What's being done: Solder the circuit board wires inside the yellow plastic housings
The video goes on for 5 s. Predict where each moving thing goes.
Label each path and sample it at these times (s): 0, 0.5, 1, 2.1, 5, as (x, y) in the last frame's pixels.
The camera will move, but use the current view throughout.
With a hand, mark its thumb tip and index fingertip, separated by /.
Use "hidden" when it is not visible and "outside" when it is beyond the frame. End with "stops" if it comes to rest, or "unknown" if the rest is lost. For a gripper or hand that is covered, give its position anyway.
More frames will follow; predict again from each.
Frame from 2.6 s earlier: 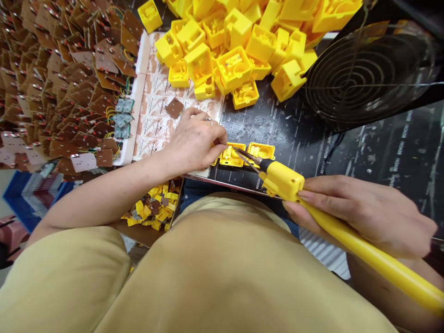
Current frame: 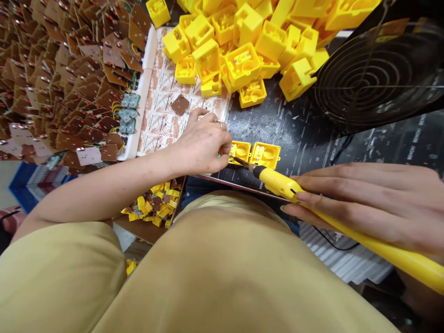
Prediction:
yellow soldering gun: hidden hidden (340, 135) (283, 130) (330, 186)
yellow plastic housing: (265, 155) (265, 155) (265, 155) (246, 154) hidden
left hand: (222, 154)/(219, 158) (224, 154)/(221, 158) (183, 117)/(187, 114) (175, 120)/(180, 114) (224, 151)/(220, 153)

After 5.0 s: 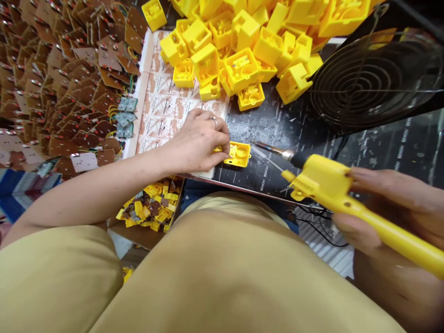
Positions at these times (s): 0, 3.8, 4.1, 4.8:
yellow soldering gun: (332, 187) hidden hidden (311, 134)
yellow plastic housing: hidden (242, 117) (234, 133) (234, 133)
left hand: (224, 154)/(220, 156) (240, 117)/(243, 107) (222, 135)/(228, 105) (220, 178)/(231, 148)

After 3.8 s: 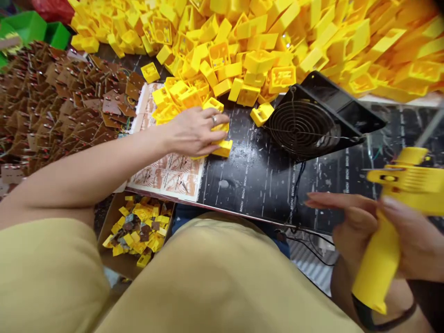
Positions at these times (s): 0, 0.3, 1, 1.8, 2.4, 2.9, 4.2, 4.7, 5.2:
yellow soldering gun: hidden hidden (270, 165) (266, 172) (264, 124) (263, 136) (254, 144) (254, 143) (224, 144)
yellow plastic housing: hidden hidden (200, 184) (213, 191) stops
yellow plastic housing: (222, 148) (215, 162) (215, 162) (243, 187) (236, 195) stops
yellow plastic housing: hidden hidden (196, 153) (196, 153) (214, 161) (215, 160) (213, 172) stops
yellow plastic housing: hidden hidden (209, 141) (209, 141) (238, 166) (239, 169) (235, 170) stops
yellow plastic housing: hidden hidden (168, 149) (168, 149) (168, 149) (168, 149) (192, 151) (189, 166) (188, 187)
left hand: (219, 149)/(223, 140) (204, 164)/(209, 141) (205, 201)/(212, 175) (210, 202)/(216, 183) (218, 166)/(221, 143) (216, 168)/(218, 149) (190, 165)/(198, 149) (202, 175)/(189, 155) (185, 191)/(199, 174)

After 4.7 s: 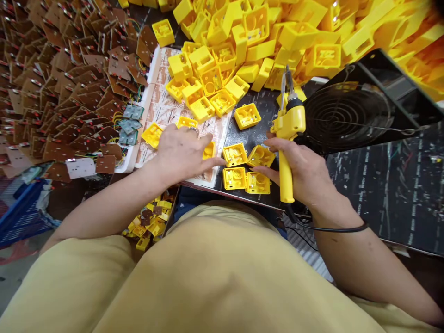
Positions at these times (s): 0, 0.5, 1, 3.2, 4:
yellow soldering gun: (289, 128) (254, 126) (289, 131) (310, 138) (300, 141)
yellow plastic housing: (207, 150) (206, 172) (211, 174) stops
yellow plastic housing: (187, 125) (185, 128) (201, 142) (218, 153) (218, 153)
left hand: (221, 160)/(205, 138) (202, 177)/(217, 159) (198, 148)/(214, 129) (209, 71)/(196, 51) (151, 48)/(145, 41)
right hand: (257, 166)/(264, 145) (236, 162)/(231, 146) (262, 166)/(263, 147) (273, 161)/(284, 139) (273, 158)/(276, 144)

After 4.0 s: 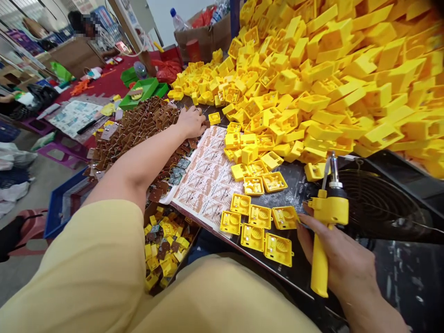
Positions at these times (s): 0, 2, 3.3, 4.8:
left hand: (207, 126)/(205, 121) (195, 149)/(191, 140) (208, 116)/(192, 112) (203, 125)/(206, 123)

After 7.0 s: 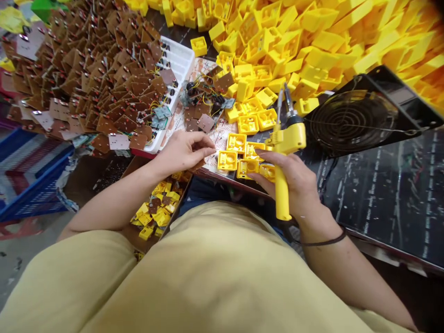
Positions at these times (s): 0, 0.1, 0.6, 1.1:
yellow soldering gun: (287, 142) (265, 140) (281, 134) hidden
left hand: (217, 151)/(214, 153) (213, 150)/(212, 152) (217, 153)/(217, 155) (221, 155)/(223, 156)
right hand: (247, 174)/(256, 158) (237, 172)/(242, 157) (239, 166)/(244, 153) unknown

